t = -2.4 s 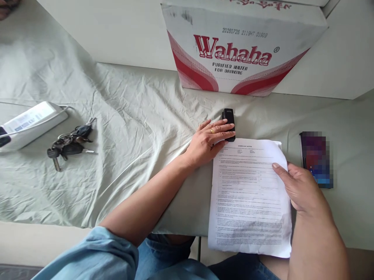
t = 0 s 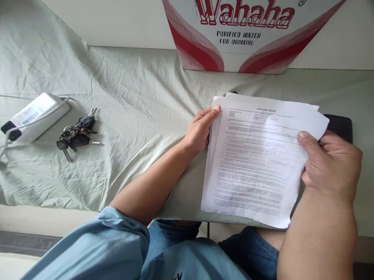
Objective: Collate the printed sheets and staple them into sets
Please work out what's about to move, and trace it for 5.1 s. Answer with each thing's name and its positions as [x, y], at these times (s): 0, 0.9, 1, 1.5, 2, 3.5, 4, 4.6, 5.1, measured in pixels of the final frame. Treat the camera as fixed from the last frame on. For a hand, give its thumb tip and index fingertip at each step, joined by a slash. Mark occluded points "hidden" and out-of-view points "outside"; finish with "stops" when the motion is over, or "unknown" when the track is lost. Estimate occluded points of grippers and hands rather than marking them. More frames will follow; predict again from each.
stack of printed sheets: [258, 159] [258, 154] [255, 154] [250, 156] [248, 155] [301, 108] [263, 163] [260, 182] [261, 179]
black stapler: [233, 93] [233, 93] [233, 93] [233, 93] [233, 93] [233, 93] [233, 93] [238, 109] [240, 109]
left hand: [219, 97]/[230, 118] [217, 94]/[228, 114] [217, 94]/[228, 114] [221, 96]/[231, 115] [219, 96]/[228, 113] [218, 95]/[211, 112] [241, 119]/[225, 127] [233, 121]/[238, 123] [221, 129]/[248, 122]
right hand: [292, 131]/[298, 140] [308, 127]/[322, 125] [305, 128]/[318, 123] [297, 128]/[308, 124] [295, 126]/[304, 124] [301, 154]/[317, 132] [351, 146]/[346, 140] [286, 145]/[292, 150] [287, 145]/[290, 148]

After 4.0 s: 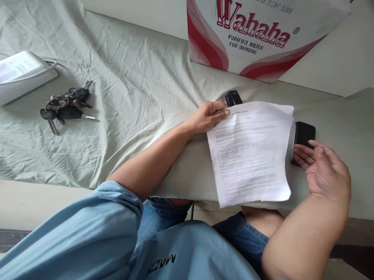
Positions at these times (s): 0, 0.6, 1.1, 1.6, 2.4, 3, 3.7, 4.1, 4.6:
stack of printed sheets: [251, 152] [245, 172] [246, 171] [248, 171] [249, 170] [250, 169] [241, 183] [254, 152] [254, 149]
black stapler: [234, 99] [236, 107] [237, 107] [236, 107] [236, 107] [238, 108] [235, 110] [236, 96] [236, 96]
left hand: [239, 114]/[223, 120] [230, 116]/[234, 119] [217, 122]/[242, 119] [222, 125]/[241, 113] [225, 122]/[221, 127] [223, 115]/[240, 116] [226, 115]/[240, 112] [233, 107]/[229, 119] [239, 107]/[227, 116]
right hand: [312, 145]/[310, 142] [269, 142]/[272, 147] [269, 143]/[271, 146] [271, 144]/[273, 149] [273, 143]/[277, 150] [273, 144]/[278, 150] [264, 159]/[269, 157] [282, 134]/[286, 135] [284, 136]/[293, 132]

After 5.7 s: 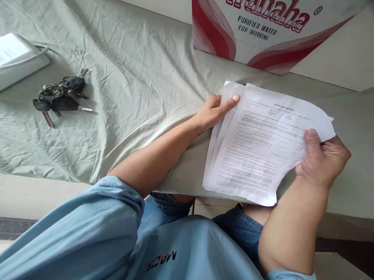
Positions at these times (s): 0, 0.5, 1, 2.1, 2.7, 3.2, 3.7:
stack of printed sheets: [260, 143] [261, 141] [256, 139] [304, 99] [299, 110] [302, 130] [298, 117]
left hand: [246, 91]/[235, 113] [246, 92]/[232, 113] [246, 97]/[234, 112] [234, 81]/[231, 85] [223, 93]/[219, 98] [237, 117]/[235, 105] unknown
right hand: [306, 129]/[305, 133] [313, 126]/[318, 133] [305, 125]/[309, 131] [335, 154]/[344, 158] [297, 164]/[333, 139] [296, 162]/[327, 138] [288, 162]/[309, 139]

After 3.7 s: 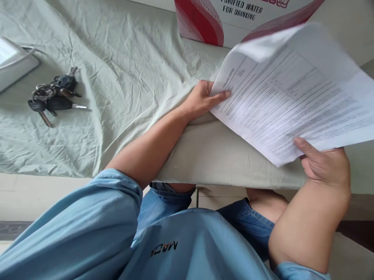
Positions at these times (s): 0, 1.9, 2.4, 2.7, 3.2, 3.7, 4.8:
stack of printed sheets: [289, 97] [248, 151] [251, 148] [252, 147] [247, 146] [249, 144] [253, 147]
right hand: [282, 143]/[302, 119] [270, 130]/[272, 137] unknown

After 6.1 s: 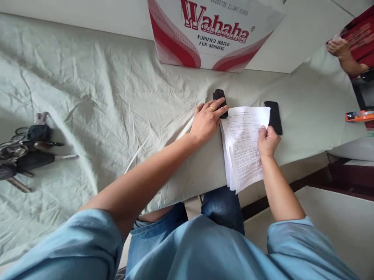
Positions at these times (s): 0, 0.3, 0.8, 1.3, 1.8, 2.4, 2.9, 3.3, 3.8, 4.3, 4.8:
stack of printed sheets: [245, 147] [244, 149] [244, 149] [245, 148] [245, 147] [235, 148] [234, 148] [233, 143] [231, 144] [232, 148] [229, 144]
black stapler: [220, 103] [220, 105] [221, 102] [220, 103] [215, 93] [221, 92] stops
left hand: [215, 119]/[228, 109] [213, 121]/[227, 106] [214, 119]/[227, 104] [213, 118]/[226, 103] [207, 107]/[214, 96] [221, 104]/[208, 118] [219, 96]/[206, 117] [217, 93]/[207, 115] [220, 95]/[208, 115] unknown

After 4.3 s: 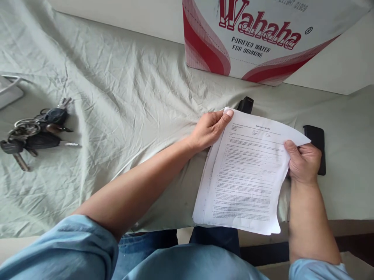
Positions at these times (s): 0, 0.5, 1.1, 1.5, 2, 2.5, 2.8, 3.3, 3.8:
stack of printed sheets: [247, 173] [244, 170] [244, 169] [243, 170] [242, 169] [238, 169] [238, 166] [245, 169] [247, 169]
right hand: [282, 140]/[284, 140] [287, 137]/[289, 141] [290, 137]/[293, 143] [287, 138]/[291, 145] [286, 140]/[291, 146] [289, 139]/[294, 137] [275, 142]/[279, 138] [286, 140]/[280, 143] [285, 141]/[286, 140]

